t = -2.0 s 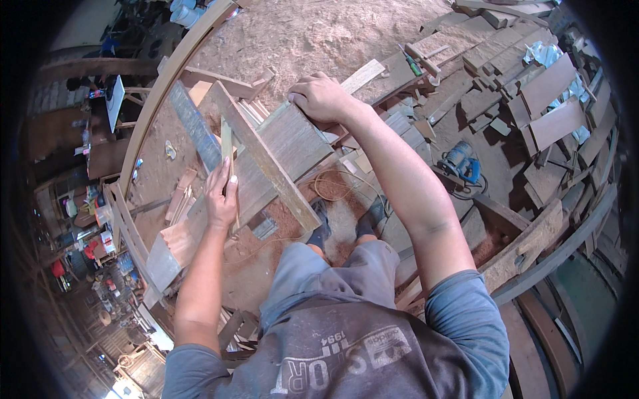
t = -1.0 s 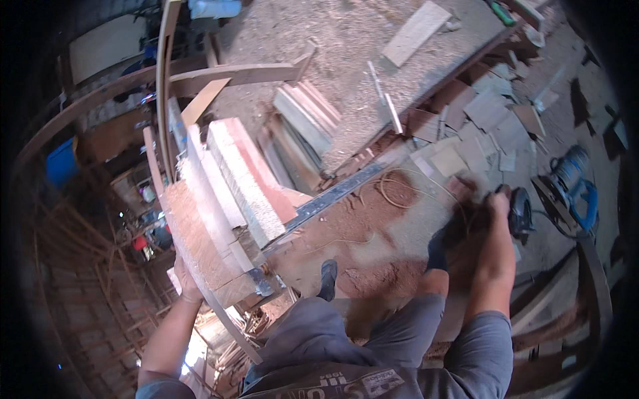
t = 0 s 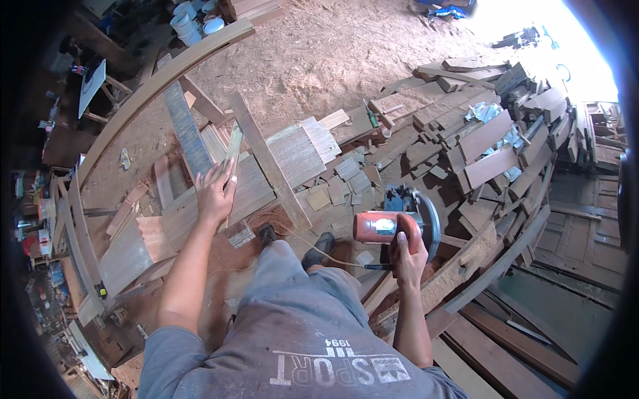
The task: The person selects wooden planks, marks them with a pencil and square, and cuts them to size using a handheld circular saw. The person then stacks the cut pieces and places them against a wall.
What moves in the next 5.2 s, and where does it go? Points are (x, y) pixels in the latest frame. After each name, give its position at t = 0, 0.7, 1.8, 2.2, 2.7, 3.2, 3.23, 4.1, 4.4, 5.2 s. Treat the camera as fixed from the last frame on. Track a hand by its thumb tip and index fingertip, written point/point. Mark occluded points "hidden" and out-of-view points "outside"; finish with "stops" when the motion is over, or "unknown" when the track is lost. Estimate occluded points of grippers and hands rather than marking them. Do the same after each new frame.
red handheld circular saw: (397, 225) (328, 210) (306, 191) (298, 177) (284, 158) (264, 136) (262, 135) (369, 197) (368, 232) (358, 229)
wooden square cutting guide: (260, 160) (259, 153) (254, 146) (253, 145) (252, 141) (276, 179) (276, 179) (259, 163) (242, 170) (223, 170)
short wide wooden board: (255, 180) (230, 197) (218, 205) (216, 208) (209, 215) (213, 215) (212, 216) (250, 187) (249, 181) (235, 184)
left hand: (234, 179)/(232, 158) (239, 180)/(237, 158) (240, 181)/(240, 158) (240, 182)/(240, 159) (239, 187)/(242, 160) (241, 189)/(238, 186) (241, 188)/(238, 184) (234, 182)/(234, 162) (216, 191)/(216, 171) (205, 193)/(204, 171)
right hand: (402, 231)/(404, 220) (325, 227)/(338, 218) (307, 195)/(312, 184) (301, 181)/(306, 170) (286, 155)/(295, 151) (262, 126)/(269, 127) (260, 124)/(267, 126) (383, 215)/(385, 196) (368, 223)/(370, 224) (343, 206)/(346, 202)

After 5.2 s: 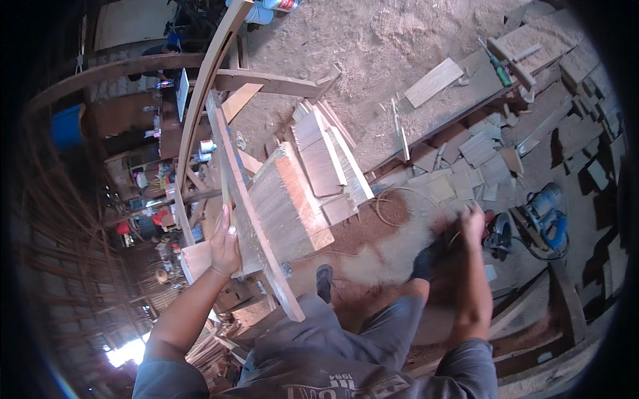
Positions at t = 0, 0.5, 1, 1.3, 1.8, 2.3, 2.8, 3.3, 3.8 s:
wooden square cutting guide: (245, 204) (268, 203) (272, 196) (432, 285) (566, 348) (548, 365) (548, 365) (548, 365) hidden
short wide wooden board: (275, 209) (281, 208) (295, 195) (283, 199) (280, 200) (262, 221) (279, 204) (330, 236) (331, 318)
left hand: (232, 231)/(230, 206) (250, 223)/(245, 200) (259, 205)/(253, 182) (257, 201)/(255, 175) (269, 208)/(257, 180) (257, 239)/(238, 216) (259, 216)/(247, 192) (286, 311)/(300, 296) (278, 320)/(301, 314)
right hand: (464, 208)/(471, 201) (352, 185)/(344, 149) (305, 269)/(314, 259) (445, 354)/(442, 334) (541, 366)/(543, 361) (536, 351)/(540, 349) (350, 163)/(363, 169) (417, 311)/(425, 284) outside/(448, 387)

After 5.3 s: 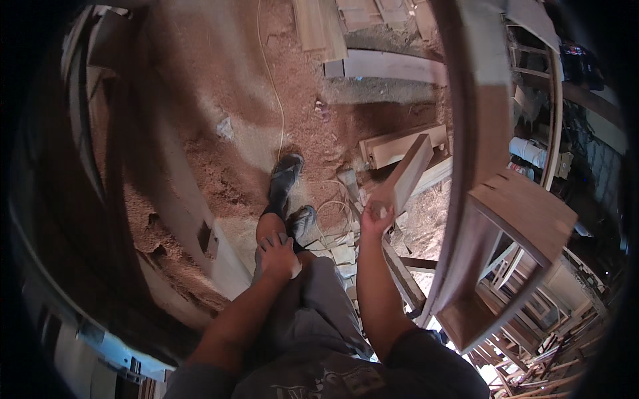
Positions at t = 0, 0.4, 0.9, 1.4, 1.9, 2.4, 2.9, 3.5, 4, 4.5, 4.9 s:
short wide wooden board: (401, 178) (389, 169) (398, 164) (392, 164) (393, 158) (370, 174) (391, 158) (382, 170) (414, 150) stops
left hand: (299, 262)/(288, 237) (294, 262)/(283, 244) (301, 261)/(288, 245) (394, 187)/(375, 181) (389, 175)/(374, 173) (366, 204)/(345, 198) (388, 178)/(373, 178) (353, 213)/(337, 197) (337, 222)/(328, 204) (324, 217)/(314, 208) (289, 225)/(287, 218)
right hand: (394, 205)/(385, 198) (375, 190)/(369, 184) (391, 185)/(383, 180) (393, 191)/(379, 185) (404, 171)/(392, 171) (383, 194)/(368, 192) (404, 176)/(384, 174) (390, 187)/(379, 183) (404, 167)/(398, 177) (343, 198)/(340, 203) (300, 211)/(297, 213)

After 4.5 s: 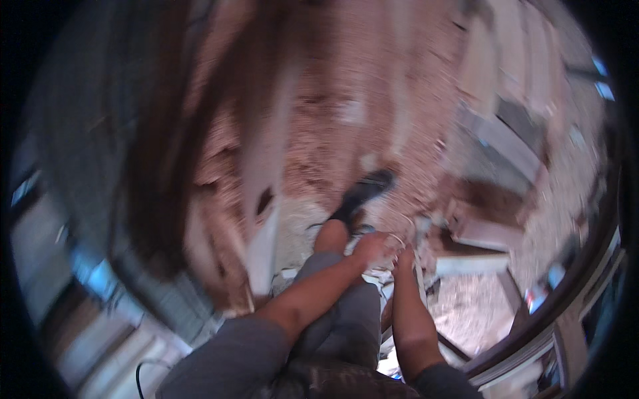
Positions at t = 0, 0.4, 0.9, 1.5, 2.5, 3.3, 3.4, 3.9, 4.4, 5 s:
left hand: (393, 252)/(388, 236) (364, 241)/(364, 233) (371, 263)/(373, 240) (448, 319)/(456, 293) unknown
right hand: (407, 241)/(401, 242) (387, 237)/(379, 235) (374, 363)/(371, 346) outside unknown

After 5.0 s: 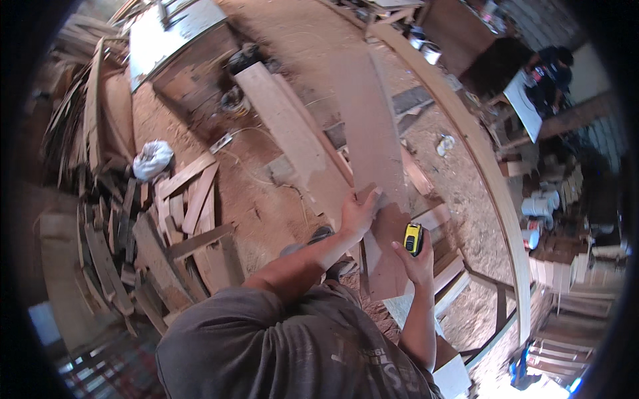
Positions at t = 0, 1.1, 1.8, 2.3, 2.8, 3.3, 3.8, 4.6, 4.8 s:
yellow and black tape measure: (413, 238) (338, 179) (316, 189) (321, 195) (252, 246) hidden hidden hidden hidden
medium reddish-brown plank: (371, 165) (266, 225) (242, 281) stops
long pale wooden plank: (334, 195) (334, 195) (334, 195) (334, 195) (334, 195) (334, 195) (334, 195) (399, 300) (406, 305)
left hand: (377, 189)/(370, 189) (267, 232)/(279, 227) (251, 297)/(255, 285) (251, 304)/(255, 291) (250, 234)/(267, 229) (163, 248)/(148, 242) (303, 197)/(307, 164) (351, 264)/(387, 245) (352, 265)/(391, 245)
right hand: (393, 243)/(413, 229) (351, 172)/(358, 150) (331, 183)/(337, 166) (335, 201)/(343, 177) (266, 268)/(257, 231) (341, 247)/(348, 232) (403, 283)/(404, 278) (418, 355)/(416, 350) (421, 356)/(422, 351)

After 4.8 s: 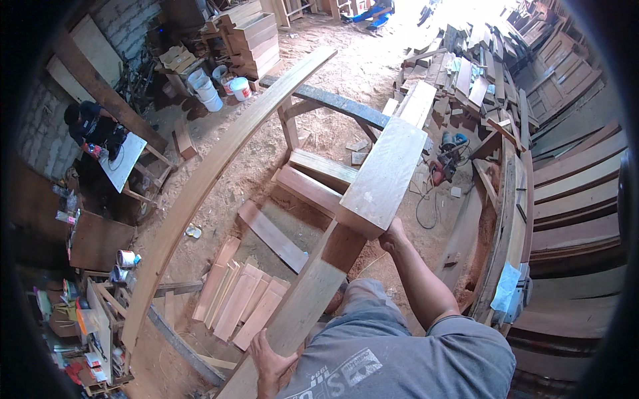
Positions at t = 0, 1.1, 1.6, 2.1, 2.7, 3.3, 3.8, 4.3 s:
long pale wooden plank: (313, 289) (261, 251) (228, 304) stops
rectangular wooden box frame: (381, 178) (303, 160) (287, 176) stops
long yellowish wooden plank: (205, 175) (205, 175) (205, 175) (207, 186) (203, 204) (157, 207) (245, 277) (294, 282)
left hand: (295, 353)/(264, 328) (244, 319)/(216, 296) (274, 311)/(251, 304) (289, 298)/(272, 302) (291, 300)/(278, 306) (289, 297)/(273, 301) (233, 354)/(239, 342) (290, 338)/(302, 340)
right hand: (380, 208)/(374, 205) (302, 190)/(303, 193) (317, 187)/(318, 175) (230, 197)/(206, 183) (214, 194)/(182, 186) (205, 188)/(155, 181) (323, 267)/(256, 250) (338, 279)/(300, 270)

